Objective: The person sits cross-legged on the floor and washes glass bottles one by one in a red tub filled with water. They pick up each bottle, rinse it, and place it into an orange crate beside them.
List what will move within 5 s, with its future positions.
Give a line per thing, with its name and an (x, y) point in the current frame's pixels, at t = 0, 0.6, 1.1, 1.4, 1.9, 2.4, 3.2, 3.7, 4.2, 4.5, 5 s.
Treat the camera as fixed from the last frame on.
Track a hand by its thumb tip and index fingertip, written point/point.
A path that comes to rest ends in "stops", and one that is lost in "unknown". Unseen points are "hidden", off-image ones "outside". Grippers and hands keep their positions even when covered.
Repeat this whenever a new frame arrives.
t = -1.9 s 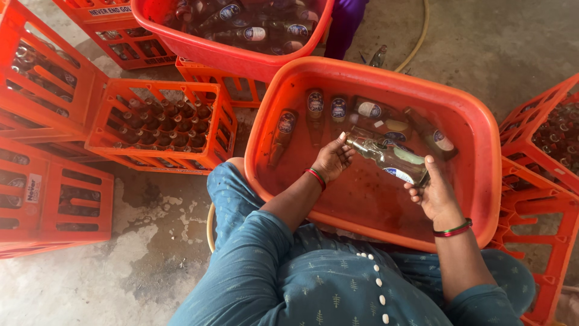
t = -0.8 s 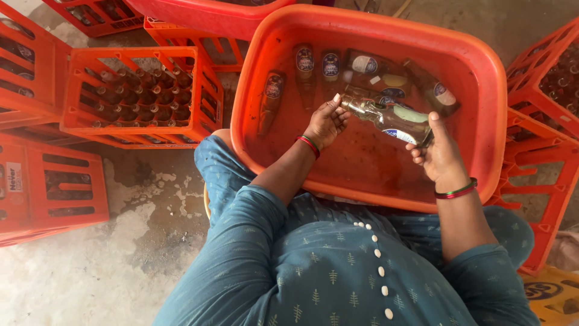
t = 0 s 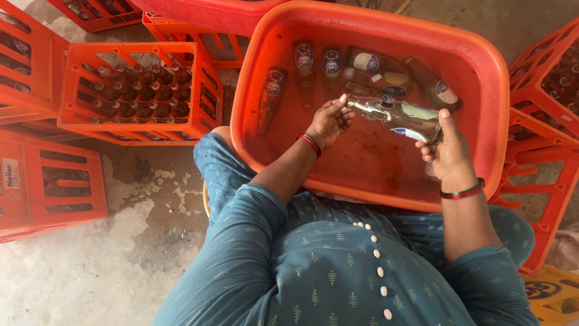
clear glass bottle with blue and white label: (396, 117) (400, 113) (404, 117) (408, 113) (445, 98) (506, 53) (487, 68) (444, 92) (563, 90) (569, 122) (494, 140)
left hand: (343, 96)/(342, 102) (345, 97)/(344, 103) (349, 103)/(348, 107) (348, 104)/(351, 108) (381, 89)/(381, 102) (408, 64)/(410, 66) (445, 21)/(442, 17) (470, 29)/(465, 31) (576, 99)/(564, 74) (408, 102)/(413, 80) (295, 113)/(290, 107)
right hand: (448, 109)/(425, 120) (452, 109)/(430, 120) (448, 112)/(444, 113) (437, 120)/(451, 103) (509, 79)/(500, 100) outside/(565, 49) (509, 62)/(482, 100) (450, 112)/(430, 129) (525, 99)/(546, 89) (565, 113)/outside (491, 140)/(510, 139)

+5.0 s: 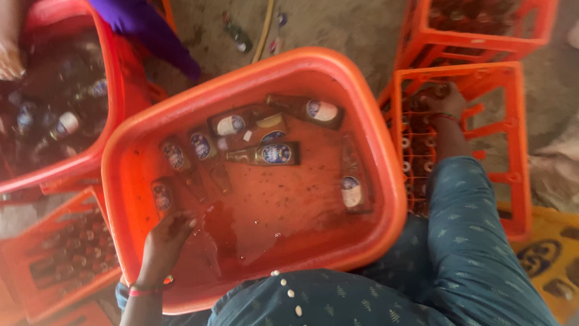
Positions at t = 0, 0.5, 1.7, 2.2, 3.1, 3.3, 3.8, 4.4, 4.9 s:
greenish glass bottle with blue label: (268, 154) (265, 170) (279, 159) (294, 155) (287, 166) (297, 169) (283, 190) (314, 158) (289, 156)
left hand: (194, 225)/(191, 217) (234, 187)/(234, 168) (238, 163)/(231, 156) (246, 162)/(245, 153) (241, 182)/(241, 168) (252, 178)/(246, 165) (237, 183)/(233, 171) (261, 168)/(260, 160) (259, 171)/(234, 160)
right hand: (425, 98)/(444, 85) (424, 103)/(434, 91) (309, 151)/(302, 146) (333, 130)/(325, 139) (326, 155)/(311, 155) (323, 159)/(308, 158) (321, 162)/(299, 157) (336, 141)/(314, 151) (324, 139)/(307, 154)

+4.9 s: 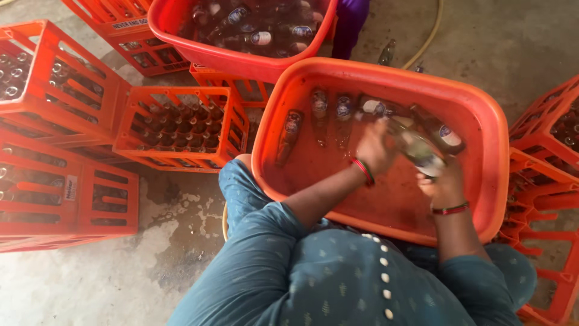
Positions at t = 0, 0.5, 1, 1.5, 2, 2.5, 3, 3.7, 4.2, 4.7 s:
greenish glass bottle with blue label: (415, 149) (414, 148) (413, 150) (420, 145) (409, 144) (399, 150) stops
left hand: (399, 141)/(385, 123) (397, 133)/(385, 124) (385, 126)/(377, 121) (383, 121)/(385, 121) (381, 109)/(381, 98) (365, 120)/(365, 122) (362, 128)/(361, 133) (362, 129)/(361, 137) stops
right hand: (444, 156)/(422, 158) (460, 153)/(445, 151) (463, 156)/(444, 153) (463, 152)/(449, 148) (441, 147)/(418, 143) (431, 148)/(415, 147) (431, 151)/(429, 146) stops

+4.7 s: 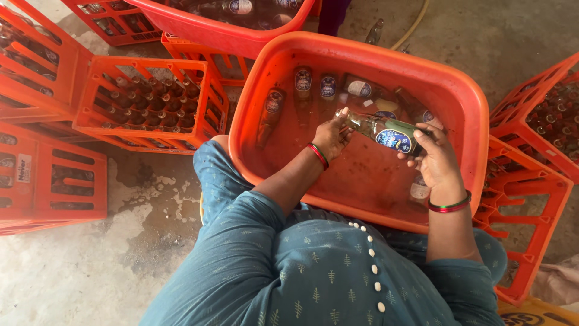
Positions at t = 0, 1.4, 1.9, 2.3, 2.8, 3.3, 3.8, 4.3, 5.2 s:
greenish glass bottle with blue label: (386, 132) (386, 134) (388, 134) (391, 133) (380, 146) (381, 147) (379, 143) (397, 131) (407, 128)
left hand: (346, 110)/(345, 120) (346, 111)/(346, 119) (346, 112)/(348, 120) (350, 112)/(351, 117) (351, 125)/(350, 127) (349, 126)/(348, 129) (345, 121)/(348, 125) (348, 120)/(348, 127) (354, 126)/(358, 130)
right hand: (419, 132)/(415, 126) (418, 134)/(417, 126) (417, 135)/(421, 125) (416, 136)/(423, 127) (405, 146)/(410, 142) (405, 150)/(406, 143) (406, 141)/(408, 136) (428, 125)/(434, 117) (437, 118)/(449, 111)

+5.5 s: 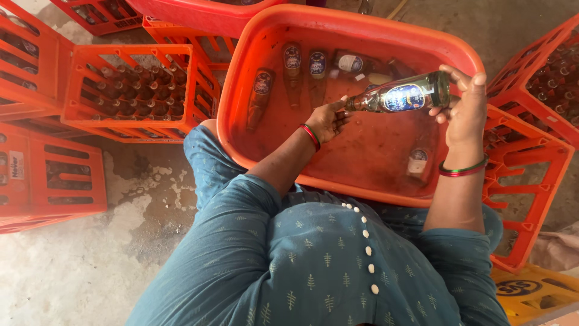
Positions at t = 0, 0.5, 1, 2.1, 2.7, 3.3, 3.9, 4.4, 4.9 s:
greenish glass bottle with blue label: (400, 96) (398, 94) (405, 93) (572, 141) (493, 156) hidden hidden hidden hidden
yellowish clear bottle with white cap: (378, 80) (378, 80) (378, 80) (378, 80) (378, 80) (357, 100) (382, 118) (390, 117) (394, 120)
left hand: (345, 97)/(347, 106) (347, 99)/(348, 108) (346, 89)/(342, 103) (444, 122)/(448, 103) (355, 91)/(355, 79) (341, 109)/(337, 98) (360, 101)/(359, 74) (359, 97)/(360, 93) (363, 102)/(363, 96)
right hand: (487, 77)/(443, 71) (451, 77)/(441, 70) (449, 85)/(444, 84) (565, 139)/outside (500, 154)/(509, 157) (533, 135)/(544, 128) (400, 123)/(398, 118) (441, 115)/(422, 124) (442, 116)/(422, 126)

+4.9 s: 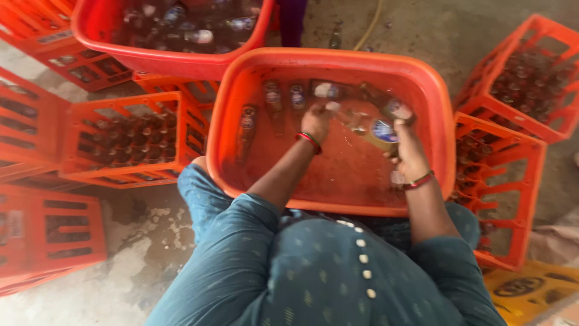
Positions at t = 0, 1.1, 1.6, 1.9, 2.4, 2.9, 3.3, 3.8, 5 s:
yellowish clear bottle with white cap: (371, 127) (377, 124) (367, 121) (376, 126) (392, 121) (386, 120) stops
left hand: (341, 114)/(340, 109) (340, 110)/(341, 102) (338, 105)/(337, 101) (333, 111)/(332, 104) (338, 118)/(337, 113) (330, 115)/(335, 115) (329, 113)/(335, 118) (330, 114)/(347, 123) (325, 113)/(349, 124)
right hand: (412, 118)/(397, 129) (412, 117)/(395, 121) (410, 116)/(392, 120) (420, 113)/(409, 118) (435, 106)/(427, 109) (419, 113)/(417, 107) (422, 110)/(411, 117) (423, 109)/(417, 110) (420, 113)/(419, 105)

